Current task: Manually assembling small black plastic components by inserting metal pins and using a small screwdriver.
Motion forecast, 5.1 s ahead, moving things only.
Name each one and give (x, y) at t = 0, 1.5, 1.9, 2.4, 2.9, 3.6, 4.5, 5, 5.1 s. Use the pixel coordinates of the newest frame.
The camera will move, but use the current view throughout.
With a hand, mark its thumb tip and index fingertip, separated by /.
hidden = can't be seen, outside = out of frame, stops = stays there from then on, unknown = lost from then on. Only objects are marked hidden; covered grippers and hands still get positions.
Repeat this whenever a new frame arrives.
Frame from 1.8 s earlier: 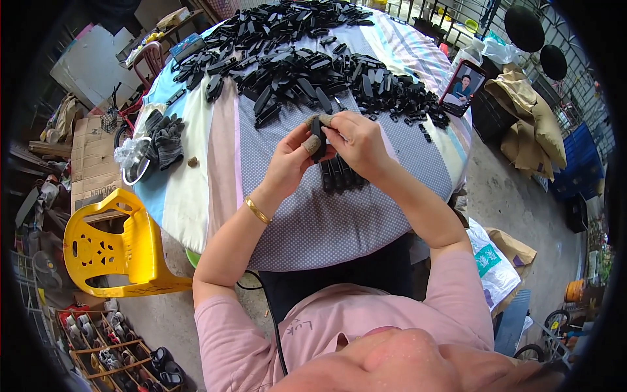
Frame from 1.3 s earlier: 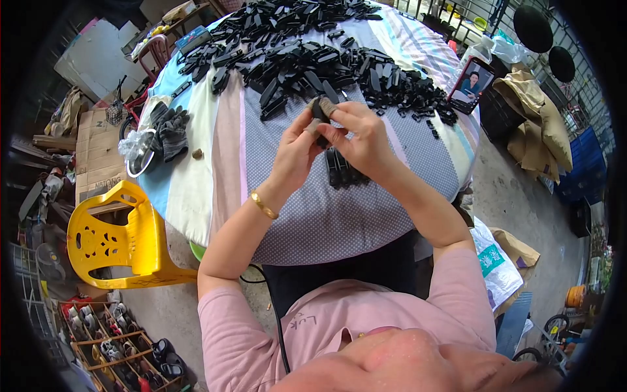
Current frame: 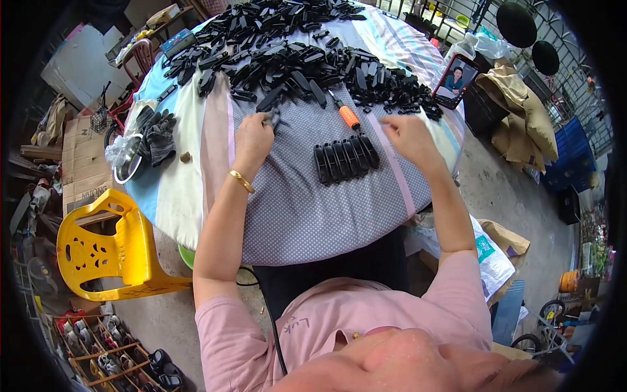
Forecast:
black plastic clip: (273, 121) (297, 125) (308, 113) (314, 127) (310, 131) (306, 163) (313, 165) stops
black plastic clip: hidden (269, 99) (269, 99) (269, 99) (269, 99) (269, 99) (270, 96) (319, 121) (318, 121)
left hand: (263, 118)/(262, 113) (287, 118)/(292, 102) (302, 120)/(305, 107) (306, 124)/(312, 111) (300, 120)/(309, 114) (308, 157)/(302, 146) (270, 100)/(262, 92) (311, 118)/(316, 109) (314, 122)/(317, 111)
right hand: (384, 129)/(380, 122) (339, 101)/(333, 92) (318, 112)/(312, 101) (325, 114)/(326, 107) (313, 126)/(313, 118) (370, 109)/(366, 104) (338, 97)/(334, 87) (323, 110)/(324, 102) (324, 112)/(323, 103)

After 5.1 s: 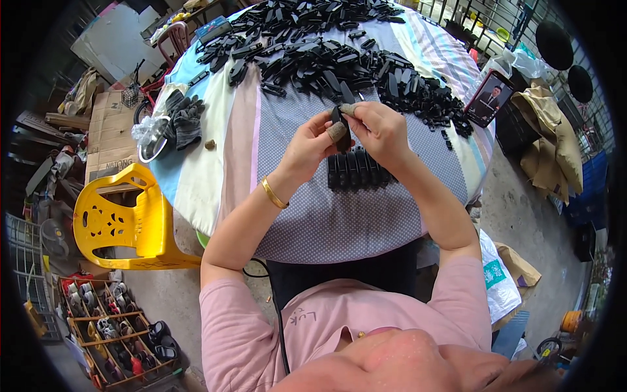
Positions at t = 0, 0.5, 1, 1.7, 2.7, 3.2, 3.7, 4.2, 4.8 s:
black plastic clip: (340, 128) (328, 127) (314, 167) (321, 172) stops
black plastic clip: hidden hidden hidden (352, 104) (329, 122) (331, 125) (330, 125) (330, 129) (314, 130)
left hand: (339, 126)/(344, 115) (331, 129)/(337, 118) (312, 160)/(314, 160) (323, 136)/(318, 121) (324, 120)/(332, 116) (328, 120)/(340, 113) (329, 121)/(340, 114) (338, 129)/(345, 118) (316, 127)/(322, 124)
right hand: (350, 117)/(350, 109) (337, 131)/(339, 122) (389, 92)/(393, 81) (360, 108)/(353, 101) (388, 100)/(392, 100) (352, 114)/(353, 108) (351, 111)/(348, 107) (347, 122)/(350, 117) (360, 104)/(359, 95)

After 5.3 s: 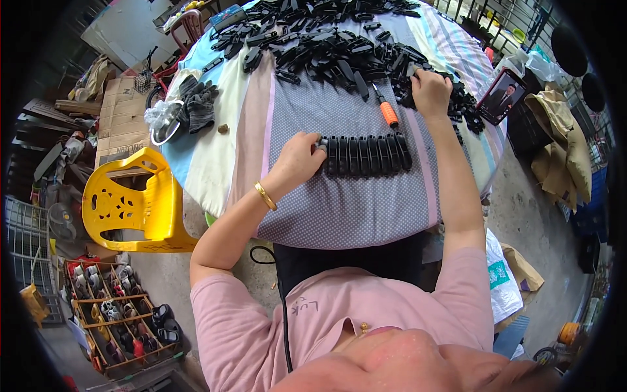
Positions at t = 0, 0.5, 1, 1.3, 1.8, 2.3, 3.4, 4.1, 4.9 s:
black plastic clip: hidden (351, 87) (335, 100) (341, 112) (350, 121) (346, 117) (337, 118) (313, 156) (315, 158)
left hand: (317, 147)/(316, 139) (344, 104)/(344, 96) (328, 99)/(342, 94) (338, 109)/(349, 106) (346, 119)/(355, 110) (343, 114)/(353, 104) (330, 116)/(334, 103) (308, 151)/(312, 140) (353, 92)/(368, 84)
right hand: (412, 79)/(415, 72) (375, 89)/(367, 80) (400, 102)/(400, 98) (399, 98)/(403, 99) (384, 98)/(379, 88) (362, 110)/(362, 101) (355, 109)/(354, 95) (414, 90)/(415, 85) (392, 90)/(388, 82)

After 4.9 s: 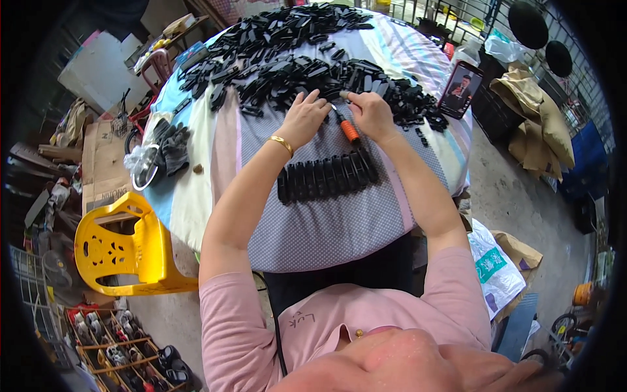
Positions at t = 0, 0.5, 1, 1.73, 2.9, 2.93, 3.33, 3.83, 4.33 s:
black plastic clip: hidden (297, 120) (298, 133) (302, 139) (263, 151) (262, 155) (269, 186) (273, 189) (273, 189)
black plastic clip: hidden (318, 125) (318, 125) (318, 125) (318, 125) (318, 125) (318, 125) (318, 122) (303, 118)
left hand: (314, 115)/(328, 105) (289, 112)/(299, 112) (299, 128)/(311, 117) (307, 133)/(314, 123) (271, 140)/(274, 135) (266, 146)/(269, 141) (271, 179)/(272, 164) (322, 129)/(312, 122) (291, 118)/(302, 111)
right hand: (352, 106)/(347, 99) (333, 114)/(327, 103) (330, 119)/(323, 111) (323, 126)/(322, 119) (352, 100)/(351, 92) (359, 98)/(359, 90) (365, 115)/(366, 108) (352, 103)/(353, 99) (328, 120)/(324, 111)

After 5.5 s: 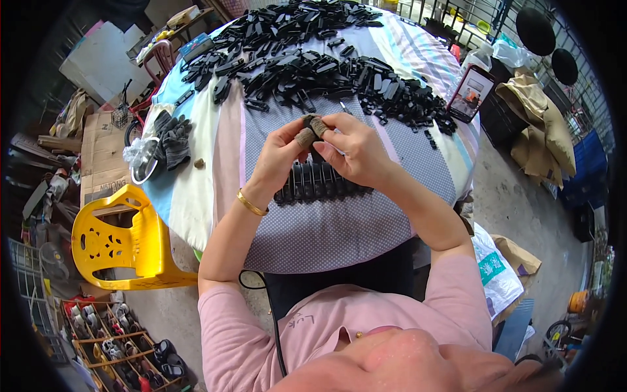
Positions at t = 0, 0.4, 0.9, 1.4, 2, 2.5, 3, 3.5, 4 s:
black plastic clip: (313, 137) (265, 162) (268, 195) stops
black plastic clip: hidden hidden hidden (310, 99) (308, 134) (312, 138) (315, 138) (315, 141) (288, 136)
left hand: (310, 129)/(319, 120) (262, 148)/(266, 141) (267, 160)/(264, 146) (301, 107)/(310, 95) (295, 125)/(310, 122) (316, 135)/(324, 125) (315, 132)/(324, 124) (313, 133)/(322, 123) (289, 128)/(290, 116)
right hand: (321, 143)/(321, 132) (377, 97)/(378, 91) (382, 114)/(383, 113) (368, 101)/(372, 99) (346, 108)/(340, 102) (335, 123)/(334, 115) (330, 129)/(334, 124) (327, 134)/(329, 124) (356, 105)/(352, 96)

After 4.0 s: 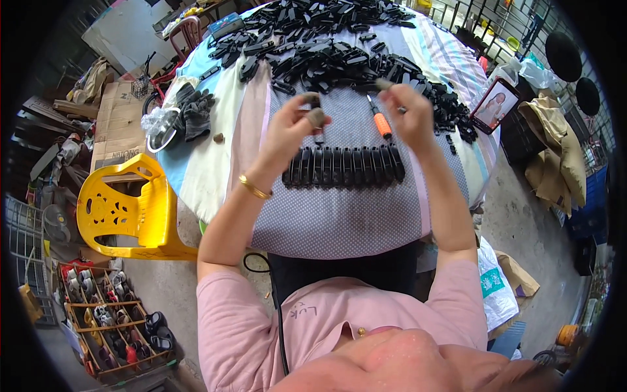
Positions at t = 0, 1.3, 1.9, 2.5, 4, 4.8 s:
black plastic clip: (316, 120) (279, 156) (279, 156) (279, 156) (279, 156) hidden
black plastic clip: hidden (363, 113) (339, 122) (348, 128) (272, 164) (274, 153)
left hand: (318, 112)/(319, 101) (353, 127)/(356, 100) (332, 113)/(351, 111) (340, 119)/(356, 113) (272, 157)/(270, 143) (345, 120)/(355, 119)
right hand: (386, 99)/(383, 91) (372, 113)/(366, 107) (410, 123)/(407, 114) (363, 115)/(363, 105) (422, 95)/(426, 96) (389, 105)/(390, 100)

